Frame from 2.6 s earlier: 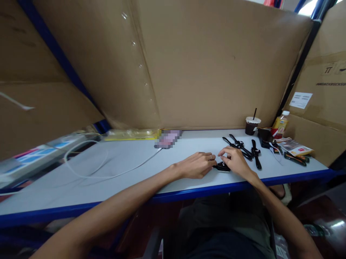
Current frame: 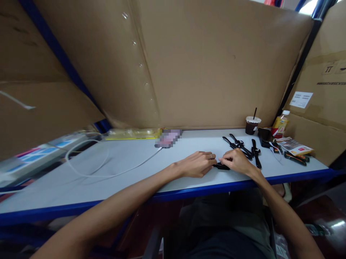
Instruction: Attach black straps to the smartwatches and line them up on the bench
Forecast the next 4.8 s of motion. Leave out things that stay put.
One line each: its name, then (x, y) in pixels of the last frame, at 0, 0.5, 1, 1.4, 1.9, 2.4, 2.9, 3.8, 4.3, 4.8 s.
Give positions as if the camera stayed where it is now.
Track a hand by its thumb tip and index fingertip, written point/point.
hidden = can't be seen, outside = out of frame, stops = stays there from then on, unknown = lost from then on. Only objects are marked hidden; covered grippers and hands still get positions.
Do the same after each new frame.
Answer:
right hand: (220, 159)/(227, 167) (220, 158)/(227, 167) (220, 158)/(227, 167) (221, 157)/(227, 164) (230, 165)/(228, 163) (235, 170)/(230, 168) (234, 169)/(223, 161) (235, 168)/(230, 168) (235, 168)/(227, 168) (235, 168)/(225, 166)

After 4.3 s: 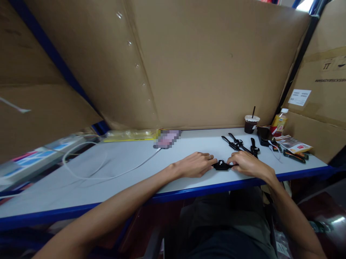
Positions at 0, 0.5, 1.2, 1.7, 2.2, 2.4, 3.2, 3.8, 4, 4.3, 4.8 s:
right hand: (235, 167)/(227, 167) (235, 167)/(225, 165) (235, 167)/(226, 166) (236, 167)/(225, 165) (235, 167)/(225, 165) (235, 167)/(225, 164) (223, 163)/(221, 161) (221, 163)/(223, 162) (221, 162)/(223, 162) (234, 166)/(229, 161) (234, 166)/(229, 168)

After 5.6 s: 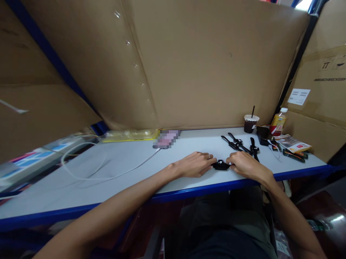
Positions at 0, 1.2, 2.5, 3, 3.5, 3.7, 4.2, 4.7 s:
right hand: (234, 166)/(229, 168) (234, 166)/(228, 166) (231, 167)/(224, 165) (231, 167)/(224, 164) (221, 161)/(222, 161) (218, 162)/(221, 161) stops

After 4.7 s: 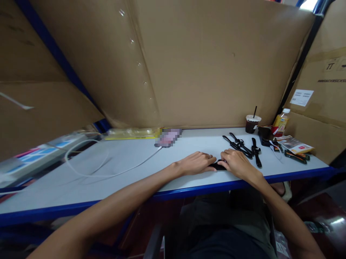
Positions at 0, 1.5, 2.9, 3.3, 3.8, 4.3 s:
black smartwatch with straps: (220, 165) (221, 165) (220, 165) (219, 166) (218, 165) (214, 152)
left hand: (217, 170)/(210, 165) (217, 169)/(212, 167) (217, 169)/(211, 166) (217, 169)/(212, 165) (217, 168)/(211, 166) (212, 156)/(206, 154)
right hand: (220, 162)/(223, 161) (234, 164)/(227, 166) (224, 160)/(225, 161) (219, 162)/(221, 161) (220, 162)/(221, 162) (248, 147)/(253, 152)

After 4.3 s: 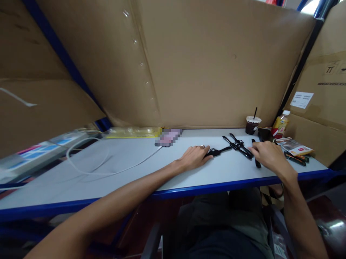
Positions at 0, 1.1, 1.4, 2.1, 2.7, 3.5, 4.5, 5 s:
black smartwatch with straps: (214, 153) (209, 146) (211, 148) (216, 150) (216, 150) (213, 144) (219, 146) (219, 146)
black smartwatch with straps: (236, 146) (236, 146) (236, 146) (223, 151) (222, 149) (219, 142) (227, 144) (227, 144)
black smartwatch with straps: (240, 143) (240, 143) (240, 143) (226, 146) (226, 146) (222, 138) (227, 140) (227, 140)
black smartwatch with straps: (256, 152) (248, 147) (242, 145) (244, 148) (253, 151) (224, 162) stops
left hand: (212, 156)/(206, 154) (204, 149)/(205, 145) (208, 152)/(209, 145) (214, 155)/(219, 142) (226, 147)/(229, 144) (226, 139)/(224, 138) (222, 163)/(216, 159) (222, 165)/(216, 162)
right hand: (248, 149)/(253, 154) (253, 154)/(253, 154) (246, 151)/(247, 152) (253, 154)/(252, 153) (262, 158)/(259, 158) (240, 162)/(231, 161) (223, 157)/(222, 158) (224, 158)/(221, 158)

